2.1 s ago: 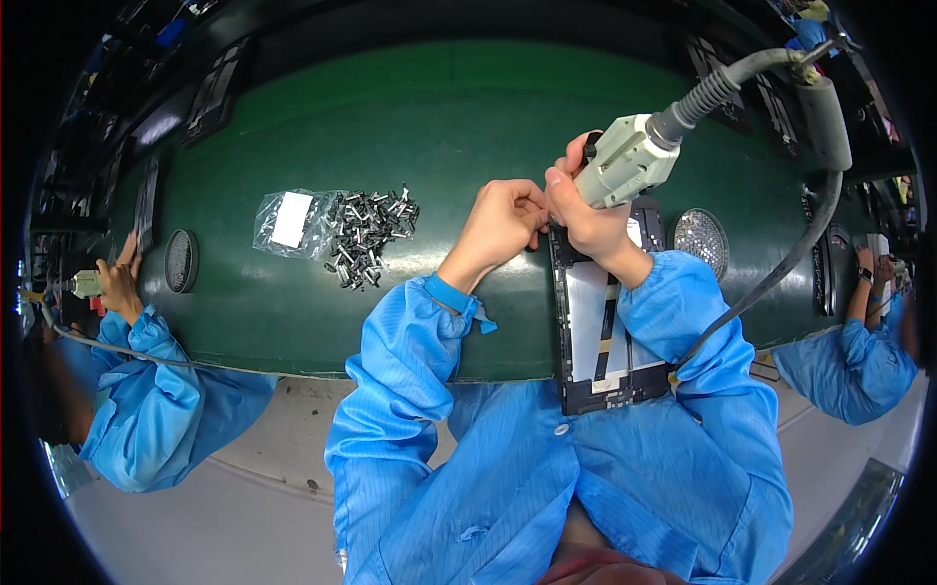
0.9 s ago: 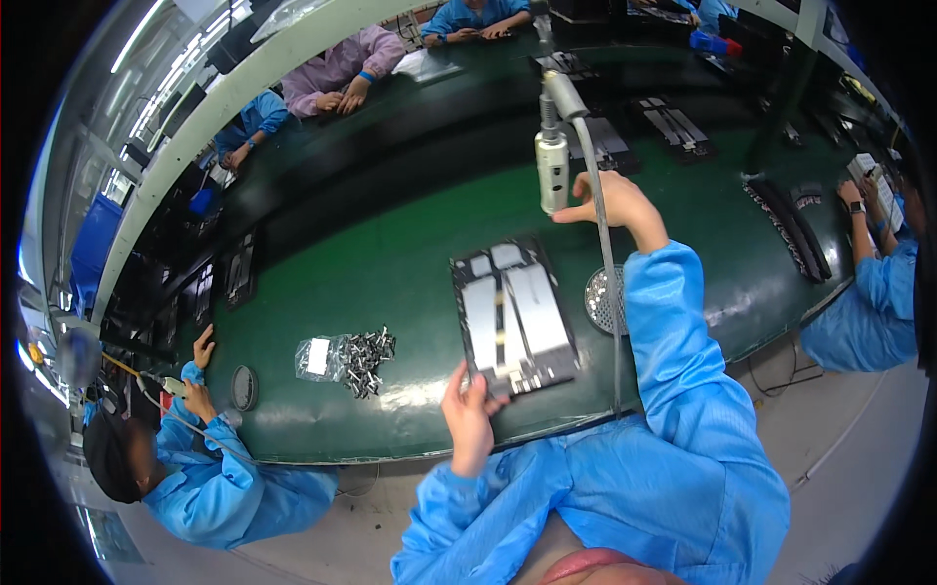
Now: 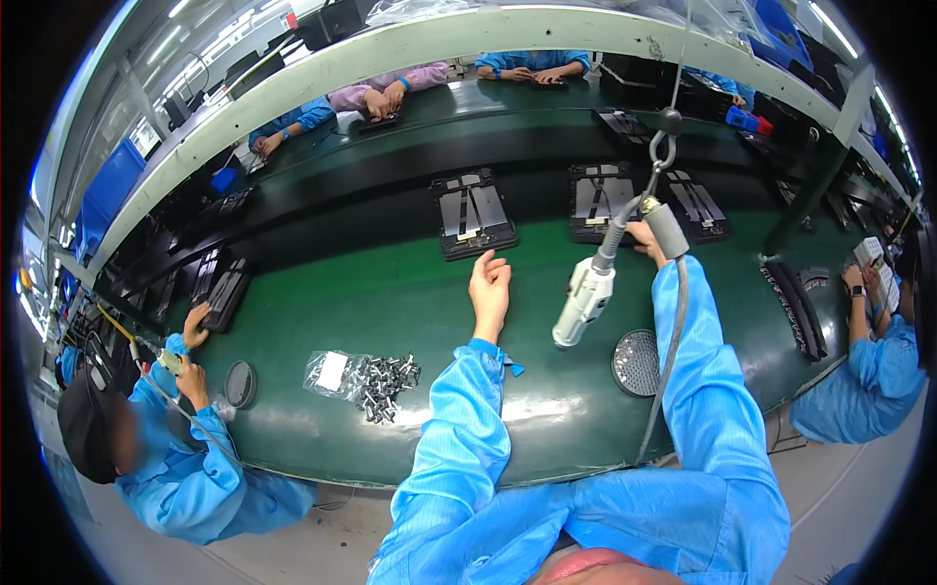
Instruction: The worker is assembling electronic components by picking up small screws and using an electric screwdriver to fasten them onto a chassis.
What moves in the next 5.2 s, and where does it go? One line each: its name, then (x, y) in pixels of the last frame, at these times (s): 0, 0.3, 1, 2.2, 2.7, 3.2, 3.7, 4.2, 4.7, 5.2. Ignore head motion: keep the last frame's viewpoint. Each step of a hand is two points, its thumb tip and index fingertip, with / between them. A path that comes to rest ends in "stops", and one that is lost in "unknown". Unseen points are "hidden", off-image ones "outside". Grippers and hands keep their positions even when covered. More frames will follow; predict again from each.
white corded electric screwdriver: (584, 300) (584, 300) (715, 320) (716, 321) (690, 331) (674, 336) (667, 335) (663, 336) (675, 330) (687, 324)
black tablet chassis with silver panel: (602, 202) (567, 238) (548, 349) (544, 403) stops
small black and silver component: hidden hidden hidden hidden hidden hidden hidden hidden (451, 358) (469, 335)
left hand: (506, 268)/(494, 252) (527, 260)/(531, 258) (515, 398)/(484, 371) (467, 427)/(466, 419) (477, 430)/(474, 423) (410, 382)/(405, 375) (405, 384)/(404, 380) (413, 381)/(412, 380) (448, 362)/(450, 351) (458, 326)/(462, 327)
right hand: (613, 226)/(627, 218) (587, 252)/(585, 262) (637, 329)/(643, 308) (649, 343)/(653, 328) (643, 348)/(652, 327) (650, 335)/(660, 302) (645, 317)/(649, 281) (634, 315)/(637, 285) stops

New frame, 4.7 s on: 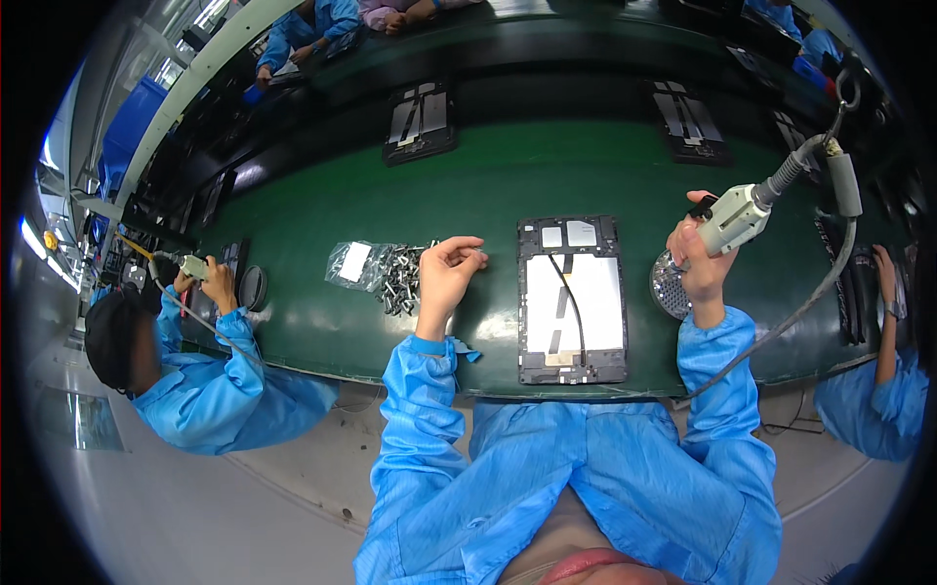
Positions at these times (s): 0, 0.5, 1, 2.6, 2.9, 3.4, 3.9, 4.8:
white corded electric screwdriver: (733, 219) (731, 222) (727, 222) (581, 185) (576, 186) (557, 187) (552, 196) (688, 112)
black tablet chassis with silver panel: (571, 300) (571, 300) (571, 300) (571, 300) (571, 300) (571, 300) (571, 300) (526, 256)
small black and silver component: (480, 249) (502, 226) (525, 223) (538, 254) (539, 254) hidden hidden hidden
left hand: (476, 253)/(480, 241) (490, 215)/(495, 216) (518, 221)/(519, 216) (535, 249)/(530, 250) (537, 250)/(532, 250) (532, 251)/(532, 250) (532, 244)/(533, 244) (506, 313)/(502, 295)
right hand: (684, 226)/(691, 196) (682, 228)/(691, 197) (680, 228)/(687, 199) (517, 204)/(527, 188) (516, 206)/(525, 190) (504, 209)/(510, 196) (499, 217)/(507, 206) (640, 129)/(659, 121)

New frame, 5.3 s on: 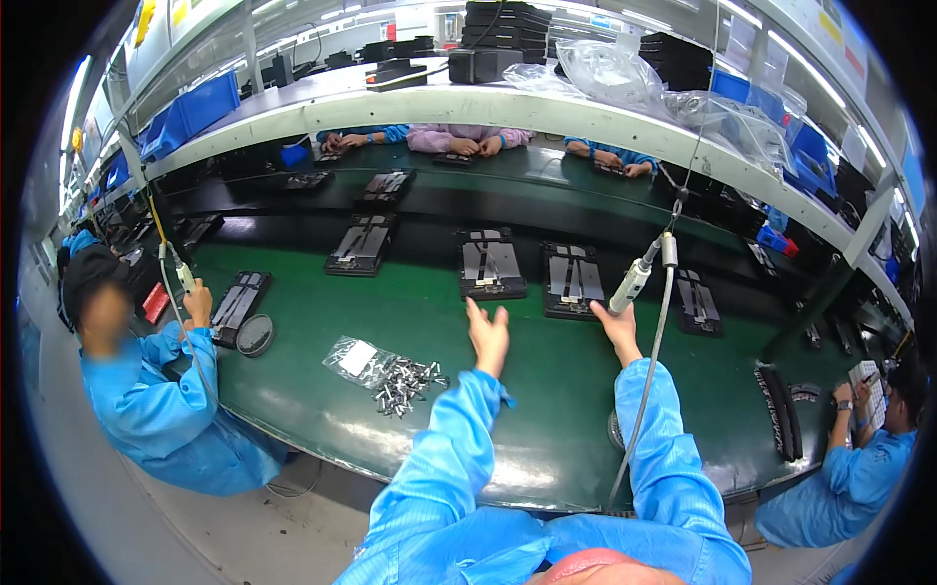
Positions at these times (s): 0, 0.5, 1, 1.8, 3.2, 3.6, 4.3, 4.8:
white corded electric screwdriver: (630, 287) (630, 287) (630, 287) (659, 354) (688, 397) (690, 399) (698, 401) (704, 372)
black tablet chassis with silver panel: (572, 281) (560, 276) (560, 271) (538, 376) (552, 421) (555, 421) (537, 427) (537, 427)
left hand: (501, 310)/(473, 299) (535, 338)/(516, 317) (547, 329)/(526, 310) (494, 399)/(480, 364) (495, 464)/(479, 425) (495, 464)/(484, 427) (493, 471)/(489, 436) (443, 395)/(440, 382)
right hand: (598, 298)/(616, 293) (580, 292)/(584, 303) (571, 284)/(575, 283) (625, 370)/(639, 343) (656, 394)/(665, 382) (655, 396)/(665, 384) (655, 392)/(668, 380) (656, 373)/(676, 349)

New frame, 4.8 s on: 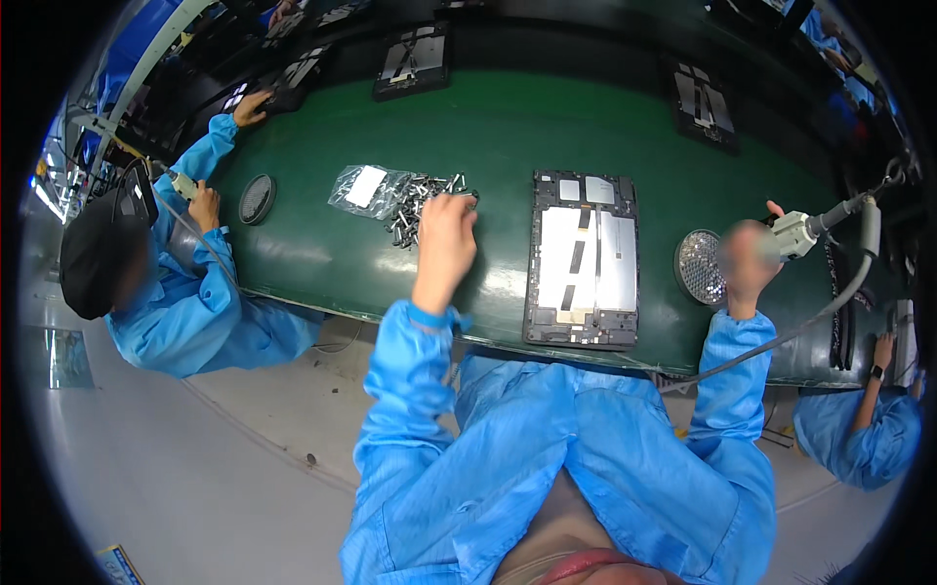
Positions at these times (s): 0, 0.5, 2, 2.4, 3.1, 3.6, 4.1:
white corded electric screwdriver: (786, 237) (786, 223) (700, 150) (653, 145) (624, 152) (624, 153) (613, 160)
small black and silver component: hidden (466, 164) (543, 177) (553, 199) (558, 203) (558, 203) hidden
left hand: (473, 218)/(469, 201) (467, 178)/(467, 175) (540, 173)/(540, 171) (551, 195)/(553, 194) (555, 202)/(552, 202) stops
right hand: (741, 225)/(766, 201) (741, 216)/(764, 182) (639, 151)/(650, 113) (583, 149)/(598, 128) (554, 157)/(567, 141) (553, 160)/(565, 141) (543, 168)/(558, 157)

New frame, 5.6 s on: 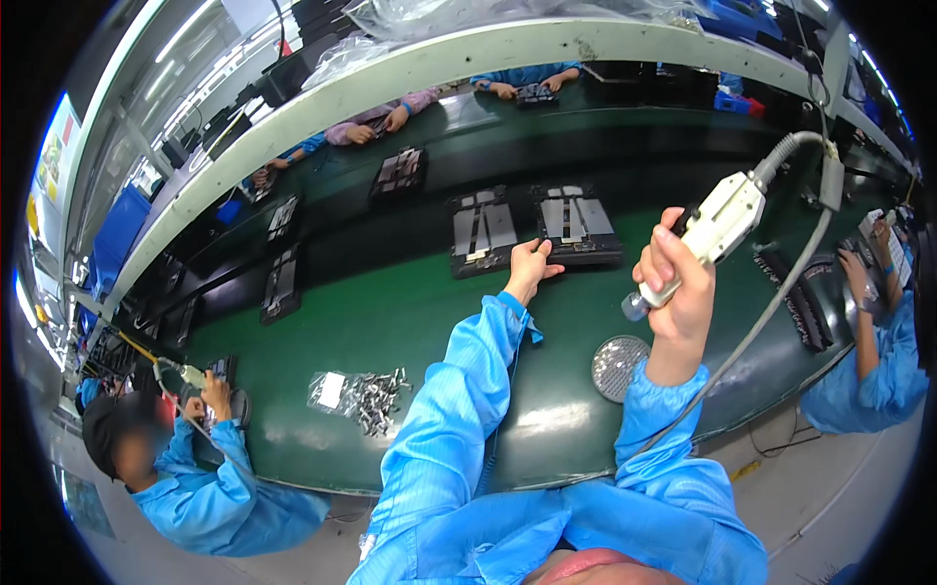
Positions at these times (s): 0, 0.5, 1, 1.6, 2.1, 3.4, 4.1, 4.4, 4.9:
white corded electric screwdriver: (717, 224) (741, 242) (712, 301) (689, 315) (681, 314) (685, 323) (674, 303) stops
black tablet chassis with silver panel: (482, 231) (486, 231) (501, 272) (520, 397) stops
left hand: (547, 240)/(545, 240) (477, 254)/(454, 259) (490, 299)/(482, 297) (495, 449)/(460, 418) (487, 446)/(474, 426) (486, 448)/(475, 431) (487, 446)/(477, 431) (488, 445)/(478, 431) (609, 391)/(598, 363)
right hand: (662, 229)/(666, 219) (681, 243)/(693, 232) (661, 317)/(671, 298) (638, 327)/(645, 309) (635, 325)/(642, 309) (629, 334)/(639, 317) (630, 318)/(637, 297) (621, 328)/(628, 299) (628, 320)/(633, 298)

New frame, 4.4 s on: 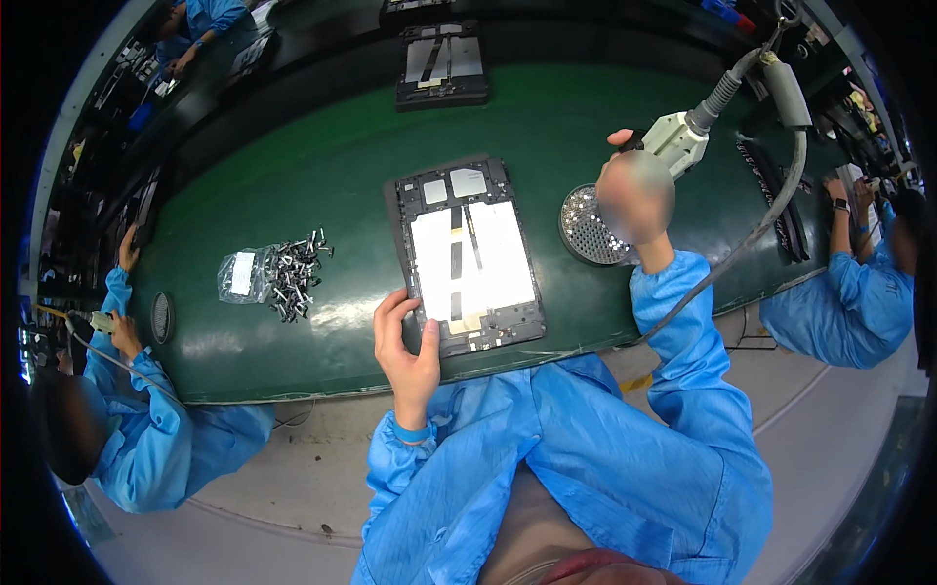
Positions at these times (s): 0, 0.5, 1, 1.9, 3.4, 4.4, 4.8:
white corded electric screwdriver: (672, 146) (677, 153) (683, 155) (668, 197) (671, 216) (686, 164) (663, 148)
left hand: (431, 321)/(416, 304) (581, 252)/(567, 216) (598, 220)/(595, 215) (576, 199)/(580, 191) (580, 197)/(583, 193) (519, 217)/(521, 207) (329, 248)/(326, 244)
right hand: (604, 172)/(612, 139) (614, 163)/(620, 138) (621, 164)/(631, 139) (611, 210)/(614, 185) (608, 229)/(616, 208) (623, 174)/(629, 140) (601, 158)/(608, 128)

